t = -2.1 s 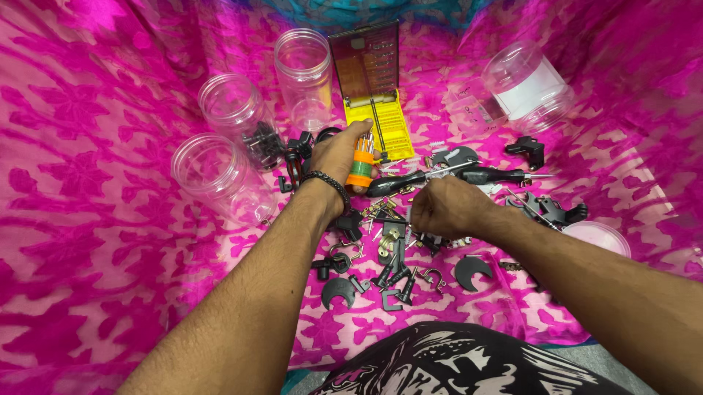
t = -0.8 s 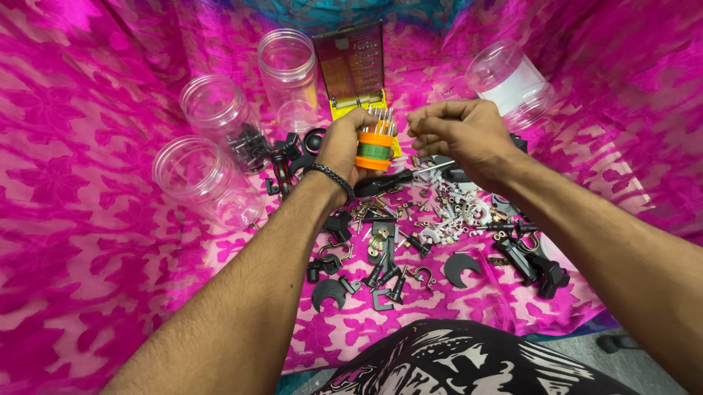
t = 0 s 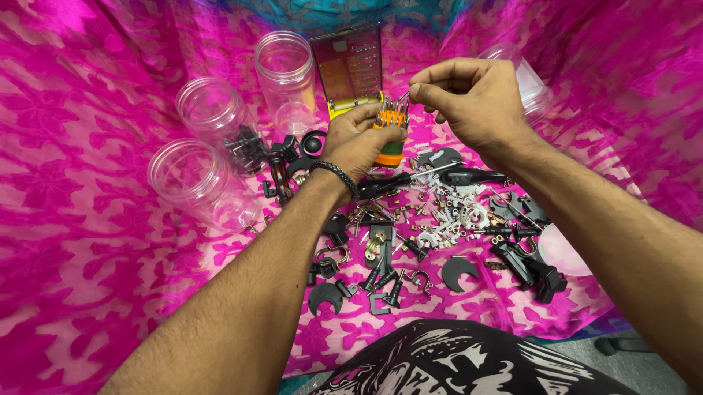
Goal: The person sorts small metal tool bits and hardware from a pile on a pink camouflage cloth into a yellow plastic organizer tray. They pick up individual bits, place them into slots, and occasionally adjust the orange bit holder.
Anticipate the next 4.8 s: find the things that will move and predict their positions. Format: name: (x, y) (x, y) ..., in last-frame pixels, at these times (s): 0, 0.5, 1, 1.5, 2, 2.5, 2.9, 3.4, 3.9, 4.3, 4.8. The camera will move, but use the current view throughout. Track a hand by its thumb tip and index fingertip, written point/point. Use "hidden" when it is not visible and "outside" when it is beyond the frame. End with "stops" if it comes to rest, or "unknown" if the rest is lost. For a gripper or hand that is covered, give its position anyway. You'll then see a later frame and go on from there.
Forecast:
orange and green bit holder: (390, 137) (395, 129) (393, 127) (396, 125) (398, 122) (388, 127) (358, 171) (363, 191) (378, 162) (372, 161) (375, 168)
left hand: (402, 133)/(396, 108) (412, 132)/(405, 110) (410, 136)/(401, 111) (416, 132)/(406, 111) (423, 119)/(411, 111) (405, 126)/(389, 104) (369, 148)/(365, 160) (382, 165)/(380, 171) (387, 126)/(405, 145) (381, 126)/(396, 144) (389, 134)/(396, 154)
right hand: (415, 90)/(415, 86) (409, 99)/(411, 99) (408, 101)/(413, 99) (405, 99)/(409, 90) (410, 94)/(415, 90) (447, 122)/(429, 102) (418, 208)/(408, 205) (406, 253)/(407, 245) (398, 251)/(392, 243) (400, 258)/(406, 245) (403, 250)/(394, 242)

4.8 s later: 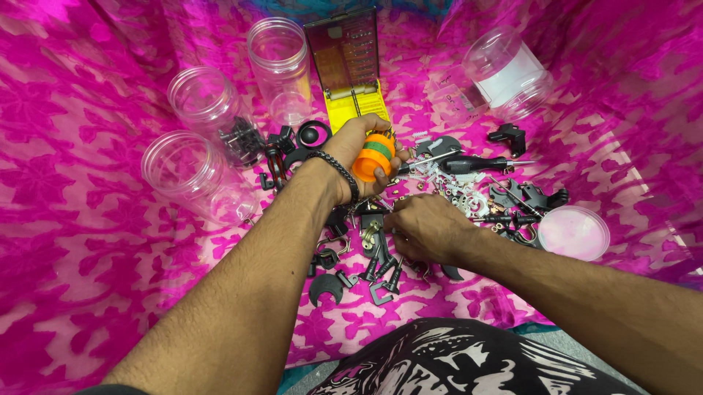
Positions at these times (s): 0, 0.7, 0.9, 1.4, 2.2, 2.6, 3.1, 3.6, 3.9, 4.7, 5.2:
orange and green bit holder: (373, 157) (385, 133) (385, 126) (389, 122) (385, 124) (387, 128) (375, 138) (374, 136) (374, 139) (369, 142) (368, 142)
small metal bit: hidden (417, 137) (416, 106) (401, 102) (393, 108) hidden hidden hidden hidden hidden hidden
left hand: (388, 122)/(396, 142) (412, 136)/(391, 111) (415, 136)/(388, 106) (421, 136)/(388, 101) (416, 142)/(389, 108) (407, 135)/(386, 108) (391, 141)/(372, 117) (391, 141)/(374, 117) (393, 143)/(378, 115) (384, 145)/(368, 119) (384, 144)/(366, 117)
right hand: (402, 240)/(393, 232) (426, 142)/(421, 138) (424, 102)/(428, 93) (405, 103)/(409, 99) (397, 117)/(404, 112) (427, 117)/(428, 103) (435, 197)/(422, 193) (425, 206)/(422, 203) (430, 200)/(427, 195) (425, 202)/(422, 195) (423, 202)/(421, 197)

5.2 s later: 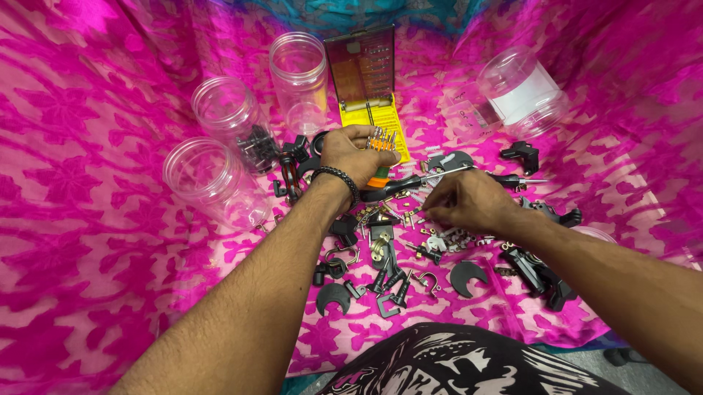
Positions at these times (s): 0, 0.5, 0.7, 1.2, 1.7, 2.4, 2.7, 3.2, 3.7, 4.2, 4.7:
orange and green bit holder: (379, 157) (386, 143) (392, 138) (400, 130) (401, 127) (395, 135) (365, 144) (369, 178) (376, 202) (387, 167) (388, 148)
small metal bit: hidden hidden (422, 189) (433, 104) (414, 103) hidden hidden hidden hidden hidden hidden
left hand: (395, 159)/(377, 133) (405, 141)/(391, 112) (407, 141)/(394, 111) (421, 135)/(399, 106) (421, 135)/(407, 112) (412, 127)/(404, 115) (386, 134)/(378, 133) (392, 174)/(379, 166) (403, 194)/(387, 190) (409, 176)/(392, 147) (414, 158)/(392, 123)
right hand: (433, 218)/(430, 212) (417, 217)/(426, 216) (426, 194)/(428, 191) (442, 95)/(444, 87) (422, 100)/(424, 93) (449, 111)/(434, 89) (437, 210)/(430, 204) (441, 231)/(431, 225) (418, 231)/(424, 223) (426, 232)/(421, 212) (434, 229)/(438, 220)

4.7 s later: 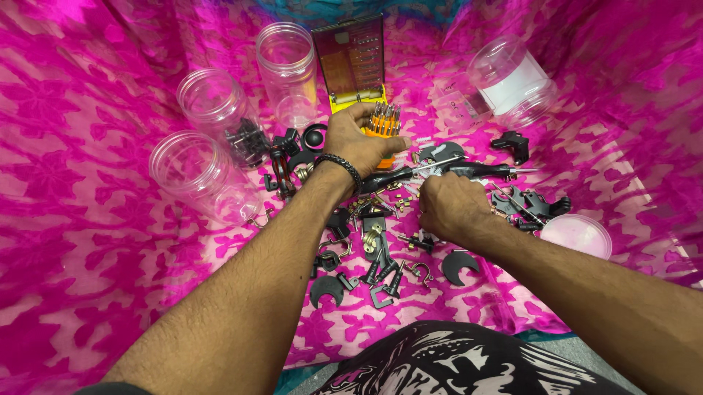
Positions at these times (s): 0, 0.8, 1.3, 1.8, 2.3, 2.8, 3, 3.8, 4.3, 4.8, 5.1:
orange and green bit holder: (382, 135) (382, 126) (382, 126) (383, 125) (391, 128) (394, 130) (387, 126) (383, 142) (367, 140) (362, 153) (369, 148)
small metal bit: hidden (405, 135) (403, 112) (403, 111) (407, 116) hidden hidden hidden hidden hidden hidden
left hand: (408, 145)/(387, 110) (407, 140)/(383, 107) (407, 141)/(377, 103) (409, 141)/(387, 104) (414, 148)/(392, 104) (417, 133)/(394, 98) (402, 112)/(400, 111) (382, 110)/(406, 123) (370, 112)/(393, 119) (368, 126)/(366, 134) (378, 130)/(377, 131)
right hand: (430, 217)/(434, 208) (418, 135)/(411, 132) (416, 115)/(411, 109) (411, 112)/(410, 106) (411, 120)/(417, 106) (420, 111)/(419, 86) (430, 135)/(424, 118) (423, 242)/(423, 224) (445, 198)/(452, 185) (437, 225)/(434, 220) (428, 214)/(429, 214)

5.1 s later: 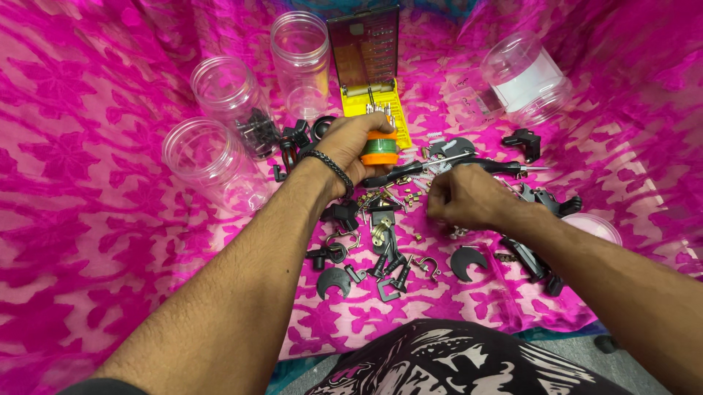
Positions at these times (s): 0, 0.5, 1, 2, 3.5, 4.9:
orange and green bit holder: (379, 143) (396, 130) (407, 120) (423, 92) (440, 49) (416, 87)
yellow organizer tray with dark lid: (373, 108) (373, 108) (373, 108) (373, 108) (381, 72) (370, 113)
small metal bit: hidden (419, 111) (421, 93) hidden hidden hidden
left hand: (389, 124)/(388, 126) (413, 139)/(404, 107) (430, 126)/(422, 95) (438, 112)/(422, 63) (406, 83)/(406, 28) (393, 176)/(385, 142)
right hand: (438, 212)/(438, 211) (428, 103)/(429, 95) (429, 92)/(431, 95) (416, 130)/(436, 83) (434, 69)/(455, 22) (451, 180)/(428, 153)

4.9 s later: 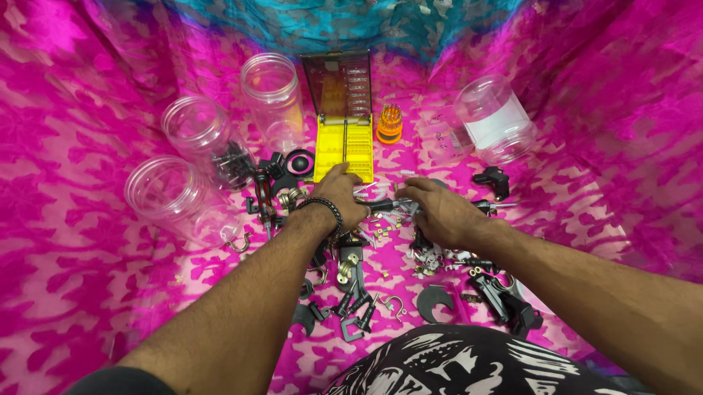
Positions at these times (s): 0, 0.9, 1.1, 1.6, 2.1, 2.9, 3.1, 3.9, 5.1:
black-handled screwdriver: (381, 205) (388, 218) (386, 214) (402, 197) (408, 185) stops
small metal bit: hidden hidden hidden hidden hidden hidden hidden (355, 232) (319, 120)
left hand: (365, 213)/(359, 180) (355, 237)/(362, 208) (354, 231)/(363, 207) (369, 201)/(364, 180) (322, 243)/(332, 241) (328, 266)/(331, 263) (334, 265)/(338, 259) (346, 230)/(348, 227) (336, 119)/(333, 112)
right hand: (418, 219)/(397, 193) (414, 225)/(413, 210) (417, 221)/(415, 207) (447, 200)/(440, 196) (379, 226)/(372, 217) (368, 242)/(369, 239) (363, 238)/(361, 231) (370, 234)/(373, 230) (364, 122)/(365, 119)

